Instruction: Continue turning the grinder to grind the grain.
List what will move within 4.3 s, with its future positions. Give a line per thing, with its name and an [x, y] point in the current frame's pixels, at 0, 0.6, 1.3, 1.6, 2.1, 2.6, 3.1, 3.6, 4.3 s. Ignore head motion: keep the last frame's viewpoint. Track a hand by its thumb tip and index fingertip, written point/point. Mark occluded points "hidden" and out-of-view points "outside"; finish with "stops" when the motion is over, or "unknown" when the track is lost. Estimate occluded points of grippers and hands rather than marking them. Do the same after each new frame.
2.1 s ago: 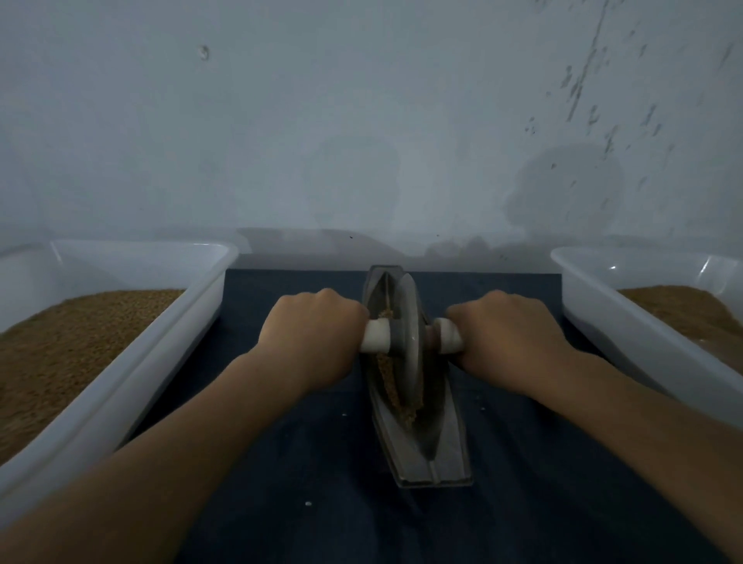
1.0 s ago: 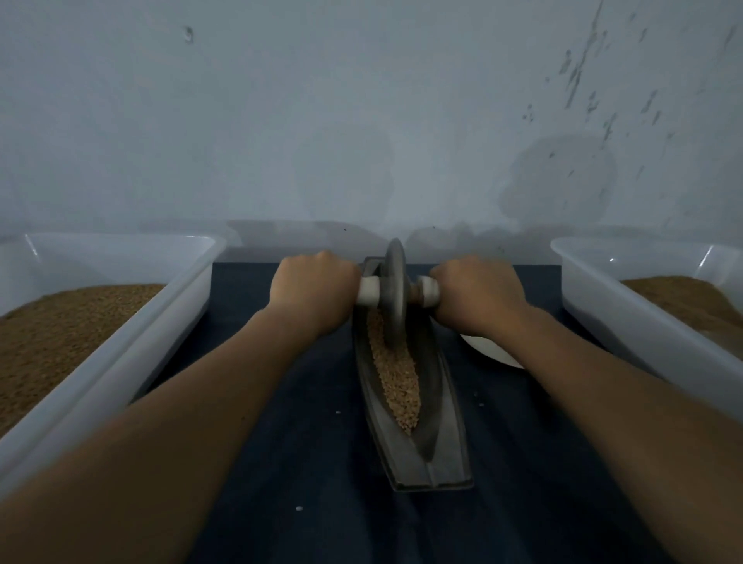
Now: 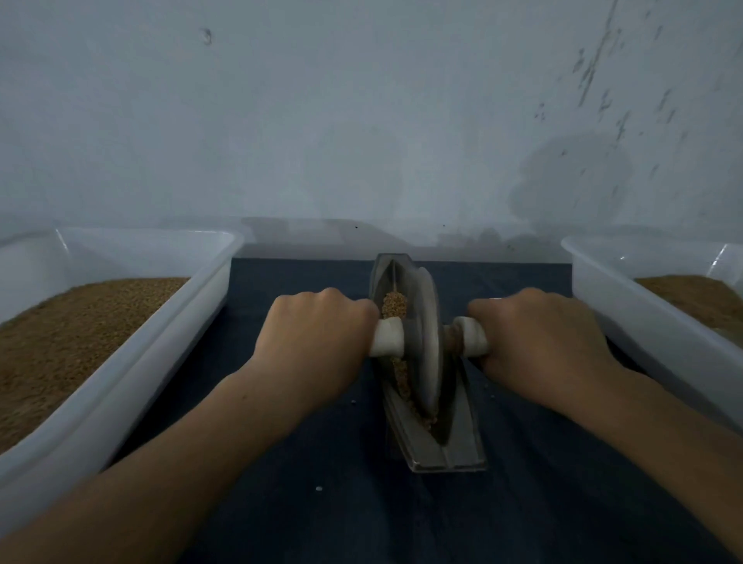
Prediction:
metal grinding wheel with white handles: [427, 338] [422, 329] [417, 332] [408, 295] [430, 333] [423, 329] [413, 294] [410, 291] [416, 315]
left hand: [340, 351]/[348, 333] [352, 329]/[353, 319] [349, 340]/[347, 329] [355, 297]/[355, 291] [348, 328]/[351, 319] [346, 336]/[350, 324] [351, 294]/[353, 290] [351, 287]/[351, 282] [352, 310]/[354, 304]
right hand: [482, 354]/[498, 340] [472, 343]/[491, 334] [480, 346]/[493, 330] [452, 300]/[463, 299] [477, 343]/[496, 340] [478, 342]/[496, 335] [455, 304]/[467, 302] [449, 298]/[457, 296] [456, 320]/[464, 314]

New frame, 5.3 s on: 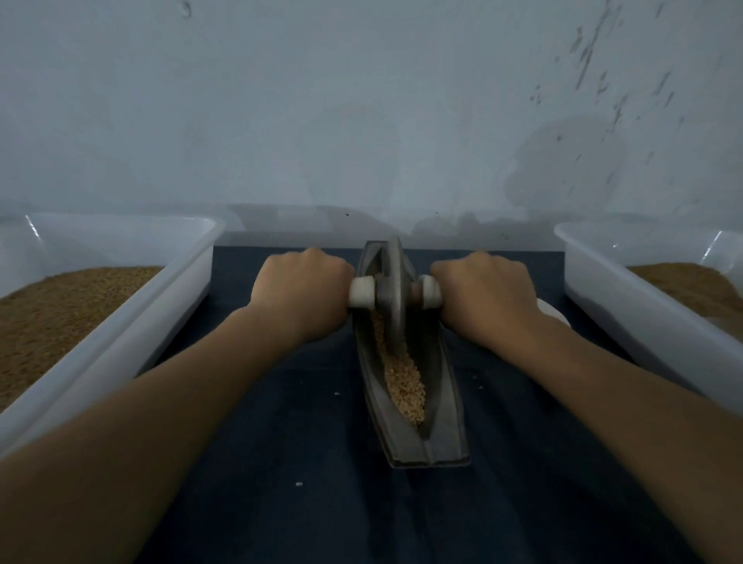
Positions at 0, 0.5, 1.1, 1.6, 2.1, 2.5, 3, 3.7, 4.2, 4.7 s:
metal grinding wheel with white handles: [396, 292] [393, 281] [400, 291] [413, 329] [404, 319] [400, 278] [412, 319] [409, 314] [405, 328] [397, 292]
left hand: [339, 299]/[334, 296] [342, 288]/[341, 281] [337, 291]/[337, 284] [325, 332]/[329, 316] [330, 323]/[330, 317] [340, 274]/[341, 268] [329, 315]/[331, 305] [332, 316]/[333, 305] [324, 339]/[327, 319] [336, 287]/[335, 282]
right hand: [445, 301]/[450, 294] [437, 285]/[442, 281] [441, 300]/[448, 294] [471, 344]/[476, 327] [461, 333]/[467, 320] [438, 289]/[442, 285] [461, 328]/[472, 321] [461, 329]/[473, 323] [474, 345]/[478, 327] [443, 299]/[451, 293]

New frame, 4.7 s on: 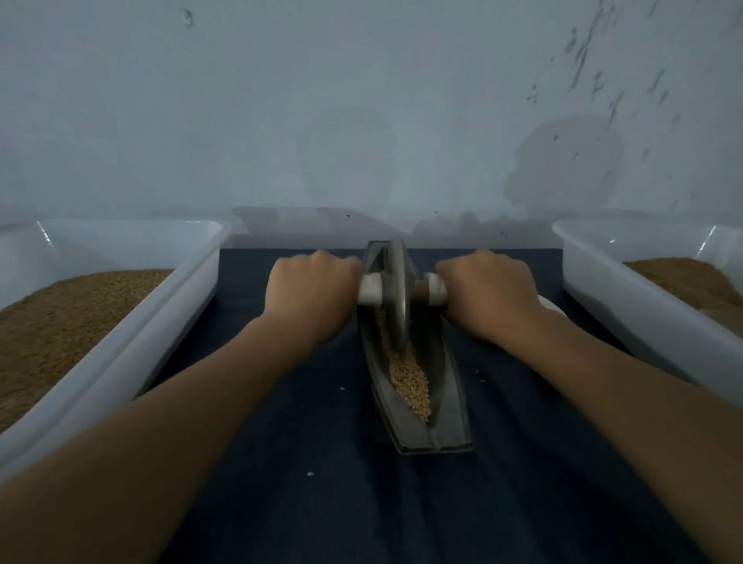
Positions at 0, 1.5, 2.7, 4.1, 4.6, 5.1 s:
metal grinding wheel with white handles: [399, 291] [414, 321] [399, 295] [407, 309] [396, 284] [406, 291]
left hand: [340, 287]/[339, 281] [326, 329]/[331, 313] [340, 301]/[338, 295] [342, 319]/[342, 304] [342, 281]/[340, 278] [343, 282]/[343, 277]
right hand: [444, 296]/[452, 290] [475, 338]/[486, 327] [450, 301]/[461, 299] [465, 322]/[481, 316] [445, 282]/[456, 280] [450, 298]/[459, 295]

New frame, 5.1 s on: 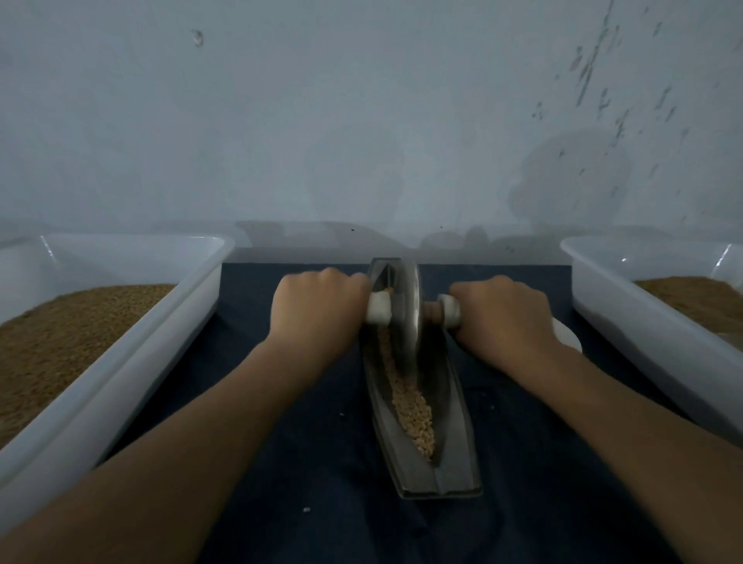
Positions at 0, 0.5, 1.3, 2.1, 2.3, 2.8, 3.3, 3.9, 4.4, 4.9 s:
metal grinding wheel with white handles: [410, 310] [419, 346] [408, 312] [403, 295] [409, 336] [403, 303] [401, 300] [406, 314] [423, 348] [420, 345]
left hand: [345, 300]/[344, 295] [323, 359]/[334, 334] [346, 309]/[344, 300] [347, 292]/[345, 288] [334, 342]/[333, 328] [343, 307]/[343, 302] [344, 301]/[343, 297] [343, 311]/[340, 306] [338, 349]/[340, 338] [337, 359]/[339, 341]
right hand: [455, 317]/[464, 315] [488, 367]/[505, 355] [455, 321]/[468, 320] [449, 303]/[456, 304] [474, 346]/[491, 343] [456, 312]/[464, 312] [450, 302]/[461, 302] [461, 319]/[469, 316] [489, 364]/[497, 353] [487, 358]/[498, 350]

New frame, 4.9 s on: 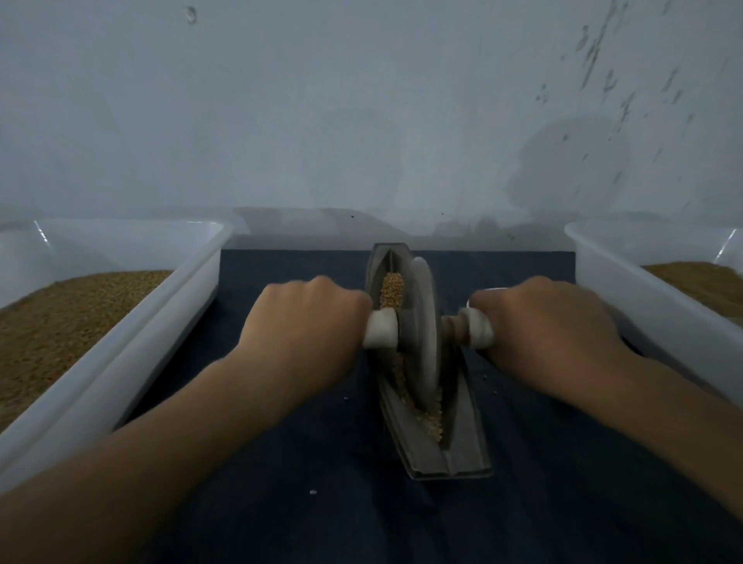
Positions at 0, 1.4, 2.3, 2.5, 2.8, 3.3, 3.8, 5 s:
metal grinding wheel with white handles: [425, 329] [423, 336] [413, 292] [410, 284] [419, 324] [413, 317] [409, 284] [403, 278]
left hand: [341, 343]/[343, 325] [336, 346]/[337, 331] [348, 283]/[348, 277] [348, 286]/[348, 278] [336, 337]/[342, 320] [340, 326]/[343, 312] [350, 280]/[351, 270] [347, 276]/[346, 272]
right hand: [492, 342]/[504, 334] [498, 349]/[511, 336] [460, 296]/[470, 295] [461, 294]/[474, 294] [488, 343]/[505, 334] [478, 331]/[495, 324] [456, 294]/[464, 294] [453, 284]/[460, 284]

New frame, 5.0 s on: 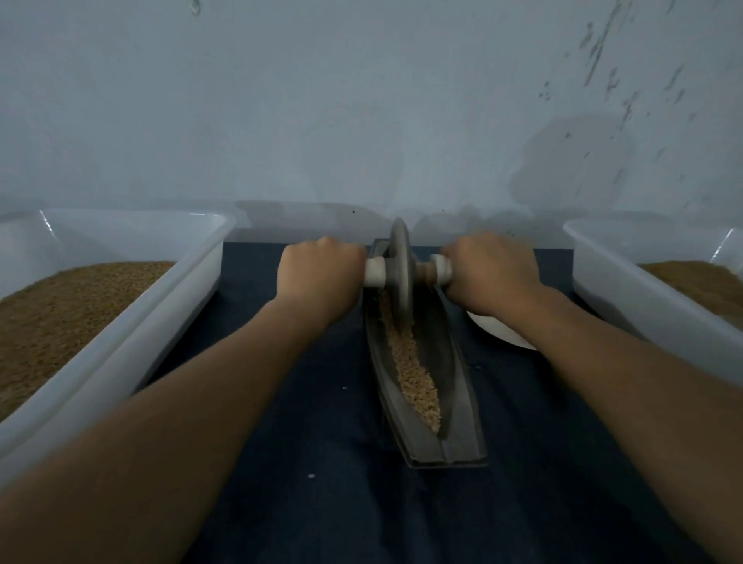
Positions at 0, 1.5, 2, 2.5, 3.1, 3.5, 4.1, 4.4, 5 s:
metal grinding wheel with white handles: [402, 272] [401, 284] [405, 275] [415, 305] [419, 317] [412, 294] [406, 282] [422, 319] [427, 331]
left hand: [347, 270]/[347, 266] [346, 291]/[345, 287] [348, 270]/[349, 264] [344, 300]/[345, 290] [340, 315]/[342, 301] [345, 300]/[347, 286] [348, 286]/[349, 279] [335, 327]/[344, 310] [329, 339]/[341, 316]
right hand: [451, 279]/[458, 279] [457, 294]/[464, 293] [453, 284]/[459, 284] [467, 312]/[480, 309] [476, 324]/[490, 323] [468, 310]/[478, 309] [459, 297]/[471, 297] [485, 334]/[495, 331] [496, 346]/[508, 339]

